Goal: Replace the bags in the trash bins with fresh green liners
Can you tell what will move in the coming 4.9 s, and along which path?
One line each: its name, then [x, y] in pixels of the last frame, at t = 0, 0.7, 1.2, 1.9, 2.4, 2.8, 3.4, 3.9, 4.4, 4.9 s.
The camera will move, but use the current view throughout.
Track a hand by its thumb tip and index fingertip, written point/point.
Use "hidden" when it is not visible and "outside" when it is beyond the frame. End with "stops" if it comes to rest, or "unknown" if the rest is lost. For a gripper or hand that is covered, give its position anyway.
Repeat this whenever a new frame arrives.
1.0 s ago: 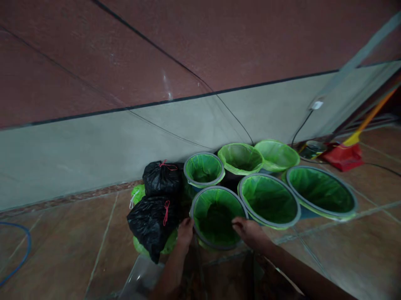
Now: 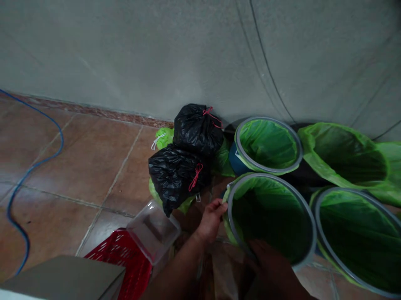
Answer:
left hand: [228, 204]/[227, 208] [223, 194]/[227, 202] [223, 199]/[228, 208] [221, 201]/[226, 212] [219, 196]/[223, 208] [222, 204]/[228, 219] [217, 197]/[220, 212] [220, 202]/[223, 211] [215, 201]/[224, 209] [221, 201]/[225, 212]
right hand: [250, 257]/[245, 243] [249, 258]/[245, 241] [252, 259]/[244, 236] [238, 247]/[235, 225] [237, 254]/[233, 239] [229, 239]/[227, 224] [250, 272]/[238, 249] [231, 243]/[228, 223] [242, 255]/[235, 238] [246, 258]/[240, 233]

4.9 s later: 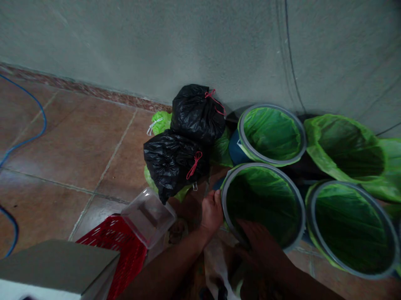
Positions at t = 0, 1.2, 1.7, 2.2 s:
blue trash bin with grey rim and green liner: [263, 209] [259, 208] [255, 206] hidden
left hand: [219, 191]/[222, 202] [222, 204]/[227, 210] [224, 202]/[226, 206] unknown
right hand: [239, 245]/[235, 222] [246, 249]/[239, 225] [243, 241]/[237, 226] [316, 243]/[301, 242]

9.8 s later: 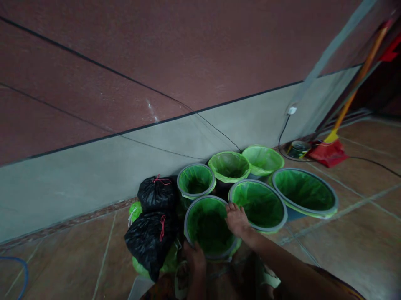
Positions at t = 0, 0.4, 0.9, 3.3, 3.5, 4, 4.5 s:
left hand: [192, 242]/[186, 240] [191, 230]/[186, 228] [188, 228]/[184, 225] unknown
right hand: [230, 217]/[225, 207] [216, 207]/[213, 194] [220, 209]/[215, 195] [228, 182]/[225, 175] [242, 214]/[237, 207] [272, 233]/[258, 230] [248, 213]/[244, 210]

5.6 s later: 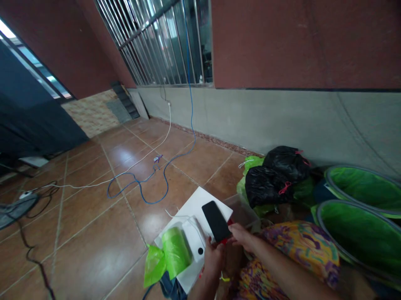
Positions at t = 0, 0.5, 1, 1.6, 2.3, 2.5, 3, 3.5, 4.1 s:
black smartphone: [216, 221] [216, 219] [221, 216] [215, 212] [232, 221] [233, 220] [233, 219] [235, 219] [236, 217]
left hand: [225, 243]/[213, 234] [219, 236]/[220, 238] [214, 224]/[223, 225] [205, 209]/[226, 213] [221, 216]/[245, 221] [221, 214]/[246, 219] [223, 213]/[248, 217] [225, 214]/[248, 218] [228, 214]/[250, 216]
right hand: [230, 226]/[226, 231] [228, 224]/[226, 228] [230, 220]/[231, 227] [231, 222]/[225, 226] [243, 210]/[242, 220] [243, 210]/[244, 220] [244, 212]/[244, 217] unknown

